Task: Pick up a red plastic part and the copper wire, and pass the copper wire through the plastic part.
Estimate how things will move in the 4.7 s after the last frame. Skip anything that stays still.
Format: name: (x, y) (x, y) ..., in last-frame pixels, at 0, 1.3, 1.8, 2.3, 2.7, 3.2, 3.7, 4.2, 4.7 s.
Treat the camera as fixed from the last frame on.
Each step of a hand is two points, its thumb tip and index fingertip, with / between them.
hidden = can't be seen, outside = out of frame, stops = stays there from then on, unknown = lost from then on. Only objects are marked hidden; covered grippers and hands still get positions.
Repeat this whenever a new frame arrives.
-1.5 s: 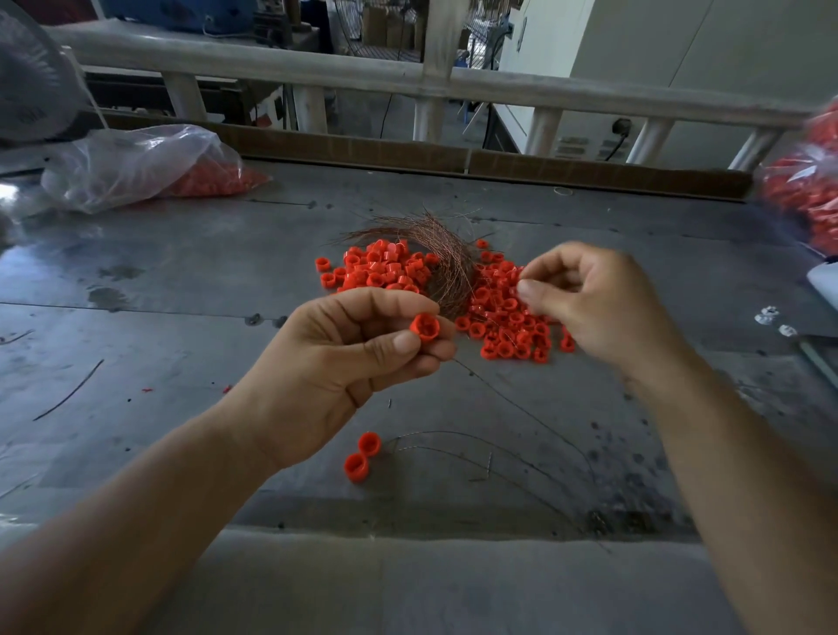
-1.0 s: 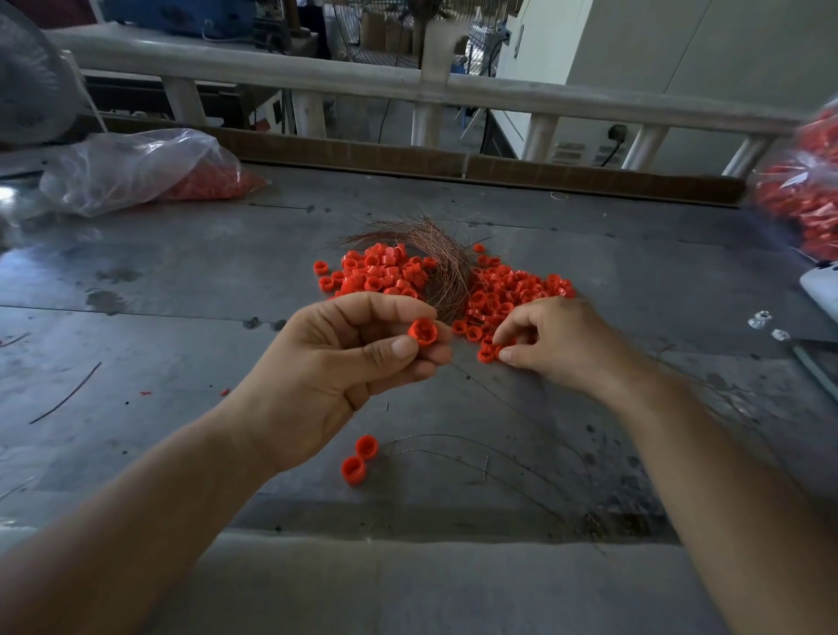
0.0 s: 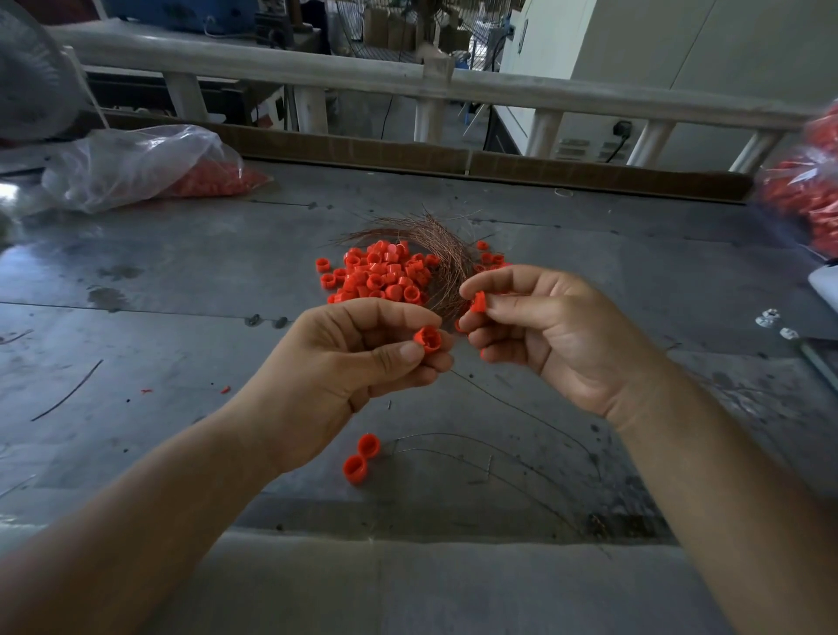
red plastic cap: (427, 339) (410, 337) (417, 344) (422, 344) (422, 346) (429, 358) (428, 361) (406, 338) (381, 312)
small red plastic insert: (478, 302) (421, 335) (425, 344) (428, 344) (428, 346) (434, 357) hidden hidden hidden
thin copper wire: (524, 411) (484, 407) (481, 419) (466, 431) (455, 432) (447, 433) (437, 452) (454, 445) (437, 387)
left hand: (414, 364)/(445, 338) (409, 358)/(425, 328) (413, 359)/(443, 338) (417, 366)/(440, 350) (416, 363)/(444, 340) (417, 372)/(440, 324) (442, 378)/(437, 279) (441, 353)/(448, 291) (373, 303)/(415, 292)
right hand: (470, 303)/(456, 294) (414, 348)/(407, 316) (414, 358)/(406, 323) (415, 357)/(413, 317) (414, 356)/(414, 310) (410, 373)/(386, 329) (396, 370)/(404, 372) (382, 367)/(403, 372) (415, 357)/(406, 336)

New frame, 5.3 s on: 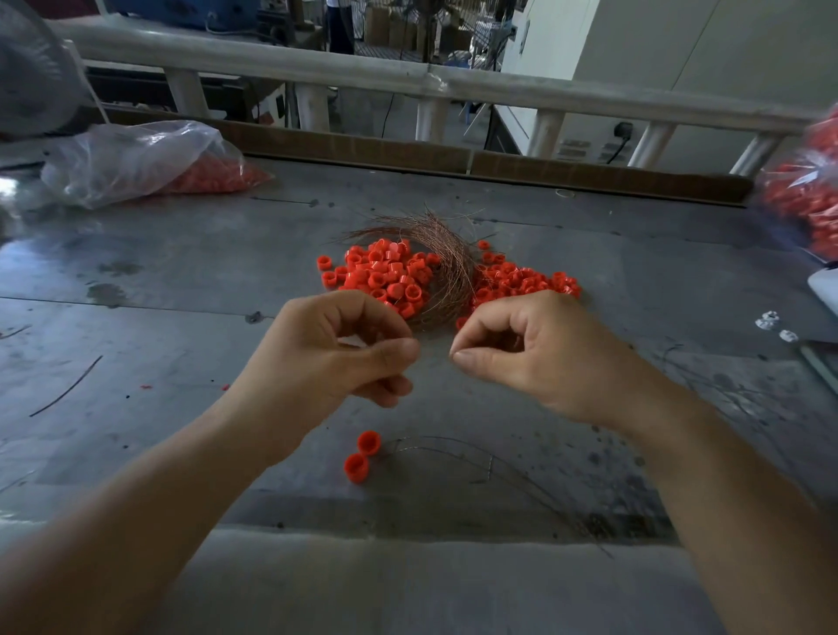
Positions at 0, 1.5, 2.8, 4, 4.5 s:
thin copper wire: (439, 356) (497, 449) stops
red plastic cap: hidden hidden (410, 352) (409, 357) (400, 331)
thin copper wire: hidden hidden (457, 294) (446, 315) (440, 319)
left hand: (418, 359)/(412, 351) (344, 317)/(342, 308) (420, 365)/(437, 344) (418, 367)/(435, 349) (413, 343)/(431, 319)
right hand: (442, 357)/(445, 367) (426, 391)/(431, 394) (511, 278)/(519, 270) (454, 318)/(458, 311) (456, 310)/(454, 309)

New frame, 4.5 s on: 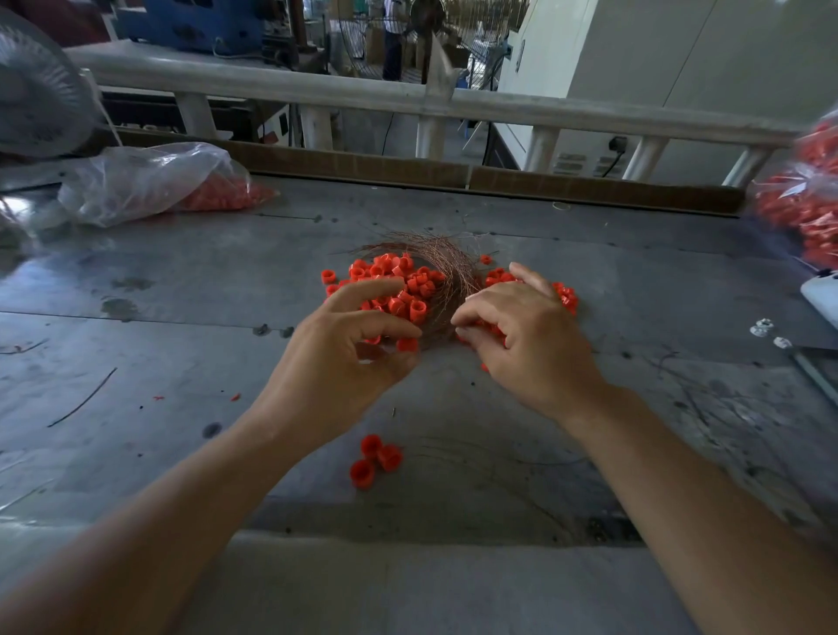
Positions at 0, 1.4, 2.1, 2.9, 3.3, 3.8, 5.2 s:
red plastic cap: (407, 344) (420, 329) (419, 329) (425, 322) (420, 323) stops
left hand: (420, 356)/(437, 333) (410, 359)/(427, 327) (418, 360)/(432, 322) (410, 351)/(438, 316) (408, 348)/(434, 316) stops
right hand: (460, 323)/(458, 322) (452, 306)/(460, 312) (429, 335)/(435, 342) (438, 320)/(443, 334) (431, 322)/(440, 335) (437, 331)/(461, 305) (537, 337)/(526, 333)

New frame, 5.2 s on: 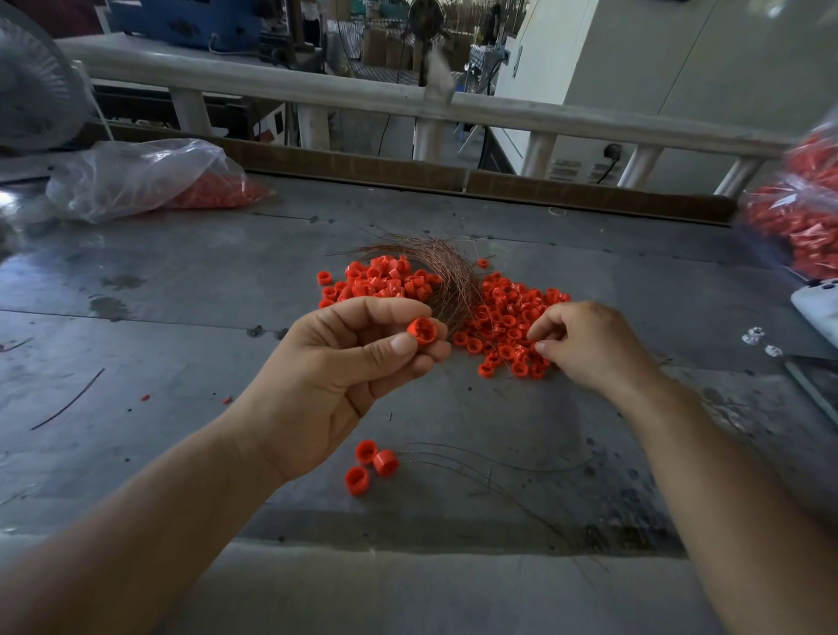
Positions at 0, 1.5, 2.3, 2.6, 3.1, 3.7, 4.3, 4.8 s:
red plastic cap: (422, 331) (421, 336) (419, 339) (418, 342) (420, 349) (419, 362) (433, 366) (426, 363)
thin copper wire: hidden (444, 404) (429, 412) (416, 415) (410, 425) hidden hidden hidden
small red plastic insert: (536, 348) (488, 302) (442, 325) (428, 341) (428, 349) (423, 362) (439, 366) hidden
left hand: (411, 356)/(432, 320) (411, 359)/(438, 334) (414, 359)/(433, 334) (413, 364)/(434, 336) (416, 370)/(441, 344) (418, 381)/(442, 355) (418, 385)/(440, 345) (456, 399)/(480, 316)
right hand: (535, 343)/(524, 338) (491, 298)/(477, 298) (430, 342)/(431, 310) (417, 357)/(414, 326) (415, 365)/(417, 330) (415, 374)/(413, 350) (414, 383)/(390, 338) (405, 377)/(410, 382)

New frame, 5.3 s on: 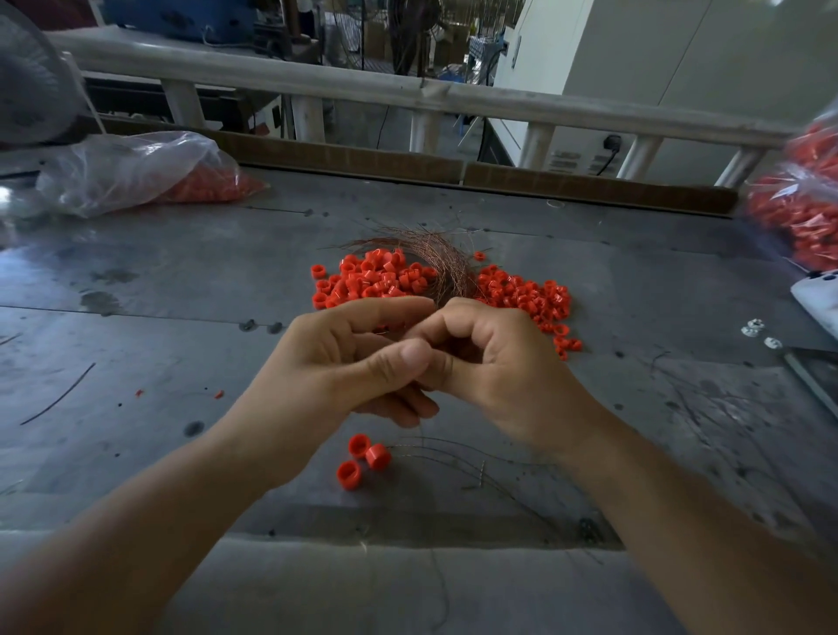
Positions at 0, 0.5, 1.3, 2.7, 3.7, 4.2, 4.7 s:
thin copper wire: (440, 576) (430, 350) (442, 436) (482, 439) stops
thin copper wire: hidden hidden hidden hidden hidden (469, 303) (509, 276)
left hand: (449, 354)/(447, 305) (383, 328)/(418, 299) (408, 432)/(409, 417) (343, 317)/(355, 305) (389, 341)/(406, 330) (407, 347)/(418, 328) (458, 329)/(455, 324)
right hand: (390, 356)/(391, 357) (419, 359)/(409, 346) (447, 424)/(453, 427) (444, 332)/(439, 323) (461, 308)/(459, 302) (483, 305)/(472, 281) (526, 264)/(520, 259)

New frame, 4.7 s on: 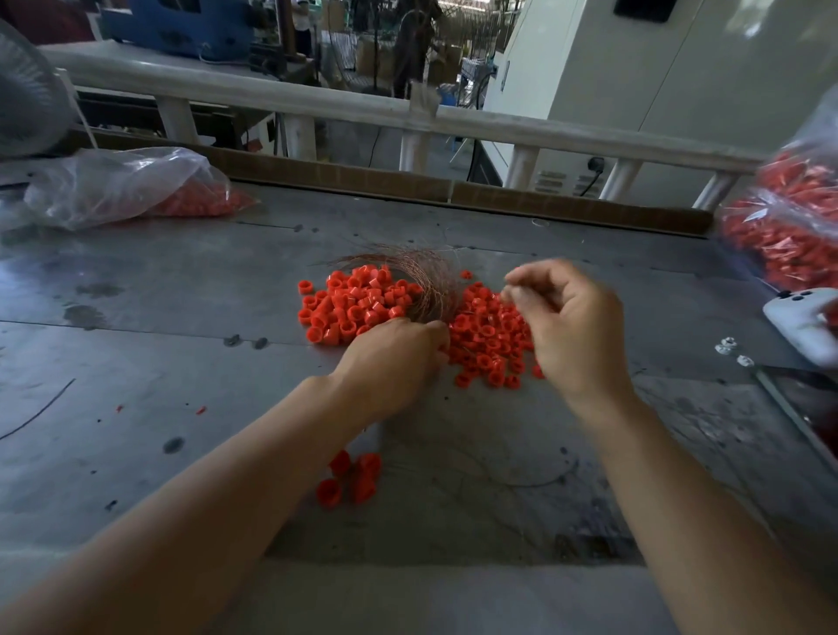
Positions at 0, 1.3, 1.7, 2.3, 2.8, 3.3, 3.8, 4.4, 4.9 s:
thin copper wire: (491, 296) (421, 341) (423, 340) (420, 349) (427, 343) (432, 348) (495, 428) (477, 420) (482, 420)
left hand: (443, 346)/(441, 341) (401, 376)/(410, 338) (409, 379)/(415, 338) (410, 377)/(413, 336) (391, 352)/(417, 323) (394, 362)/(422, 334) (399, 367)/(421, 341) (388, 352)/(408, 325) (393, 357)/(412, 333)
right hand: (507, 285)/(501, 280) (417, 339)/(417, 324) (420, 336)/(426, 320) (409, 351)/(423, 338) (418, 345)/(433, 330) (423, 349)/(436, 331) (411, 367)/(435, 336) (488, 375)/(482, 366) (490, 368)/(482, 365)

